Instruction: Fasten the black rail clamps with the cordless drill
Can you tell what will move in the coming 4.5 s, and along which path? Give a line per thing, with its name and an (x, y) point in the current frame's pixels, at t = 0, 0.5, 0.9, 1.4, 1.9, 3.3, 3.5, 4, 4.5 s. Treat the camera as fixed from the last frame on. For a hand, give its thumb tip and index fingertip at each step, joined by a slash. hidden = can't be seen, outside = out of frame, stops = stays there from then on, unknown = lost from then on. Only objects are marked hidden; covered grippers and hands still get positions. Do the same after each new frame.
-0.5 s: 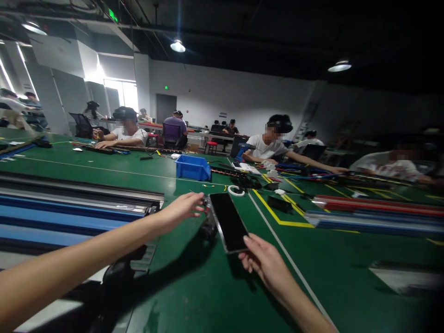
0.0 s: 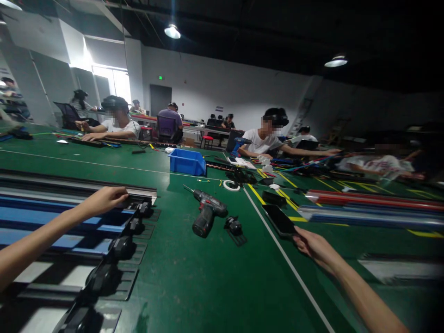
black rail clamp: (234, 228) (234, 228) (232, 224) (182, 193) (160, 196) stops
left hand: (131, 196)/(129, 198) (124, 191)/(121, 194) (127, 194)/(125, 197) (129, 193)/(124, 198) (129, 194)/(126, 197) (129, 194)/(127, 197) (129, 194)/(126, 197) stops

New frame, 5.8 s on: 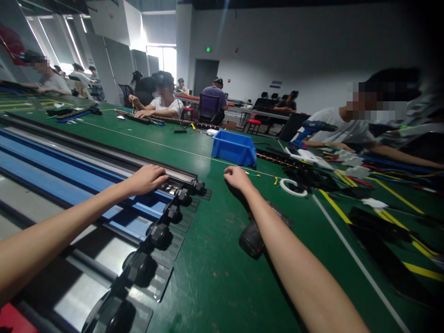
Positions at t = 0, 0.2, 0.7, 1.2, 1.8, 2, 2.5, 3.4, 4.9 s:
cordless drill: (257, 230) (257, 230) (257, 230) (257, 230) (260, 217) (261, 215) (272, 218) (302, 213) (257, 201)
left hand: (169, 177)/(164, 179) (169, 177)/(164, 179) (169, 177)/(164, 178) (168, 176)/(164, 178) (167, 178)/(164, 178) (167, 178)/(164, 178) (166, 178)/(164, 178) (167, 178)/(165, 178) (196, 184)/(190, 186)
right hand: (226, 176)/(224, 173) (226, 176)/(224, 174) (225, 177)/(225, 176) (229, 167)/(228, 165) (260, 222)/(272, 244) (253, 219)/(257, 231) (272, 222)/(272, 236) (324, 207)/(297, 208) (256, 188)/(249, 195)

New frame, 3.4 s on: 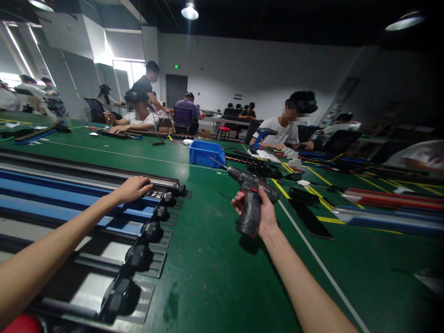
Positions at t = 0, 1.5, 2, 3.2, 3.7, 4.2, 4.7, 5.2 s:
cordless drill: (251, 194) (228, 197) (229, 197) (228, 197) (228, 195) (227, 196) (225, 196) (230, 195)
left hand: (153, 186)/(151, 186) (179, 187)/(173, 190) stops
right hand: (258, 186)/(245, 191) (224, 183)/(219, 189) (222, 185)/(218, 191) (221, 186)/(218, 191) (218, 184)/(216, 192) (217, 185)/(217, 193) (218, 186)/(215, 193) (227, 182)/(221, 187)

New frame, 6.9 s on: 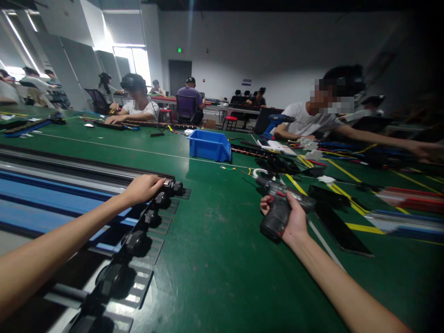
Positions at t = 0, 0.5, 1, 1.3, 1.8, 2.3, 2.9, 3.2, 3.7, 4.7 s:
cordless drill: (280, 202) (248, 213) (245, 217) (245, 217) (246, 216) (246, 217) (245, 216) (245, 216) (237, 206) (229, 207)
left hand: (167, 181)/(161, 189) (175, 188)/(176, 181) (183, 199)/(186, 190) (182, 196)/(184, 193) (179, 194)/(180, 193) (177, 193)/(180, 193) (178, 192)/(181, 194) (180, 197)/(185, 188) (162, 183)/(171, 179) (162, 188)/(173, 182)
right hand: (286, 194)/(274, 193) (250, 206)/(241, 210) (246, 210)/(236, 215) (245, 211)/(234, 216) (245, 211)/(234, 217) (244, 211)/(233, 219) (244, 212)/(233, 219) (243, 210)/(233, 218) (235, 201)/(227, 209) (225, 201)/(219, 208)

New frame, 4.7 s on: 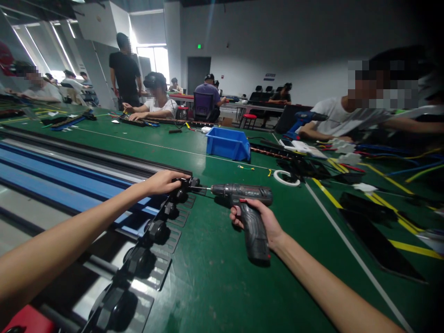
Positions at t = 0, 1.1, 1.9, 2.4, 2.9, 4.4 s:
left hand: (181, 182)/(192, 177) (181, 183)/(190, 176) (183, 183)/(182, 185) (183, 183)/(182, 185) (183, 182)/(182, 185) (176, 172)/(171, 181)
right hand: (245, 200)/(238, 207) (242, 200)/(236, 208) (239, 198)/(236, 210) (238, 198)/(235, 210) (237, 198)/(233, 208) (255, 194)/(243, 196)

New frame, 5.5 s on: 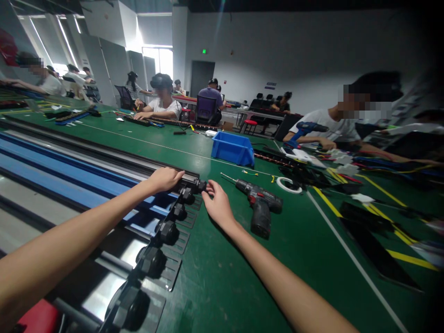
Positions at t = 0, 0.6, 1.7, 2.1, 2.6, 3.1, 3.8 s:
left hand: (185, 173)/(174, 180) (180, 173)/(175, 173) (177, 170)/(167, 176) (176, 170)/(168, 174) (174, 172)/(170, 172) stops
right hand: (204, 193)/(206, 181) (198, 200)/(200, 183) (195, 207)/(196, 183) (194, 208)/(195, 182) (194, 205)/(195, 183) (197, 202)/(196, 188) (196, 203)/(195, 197)

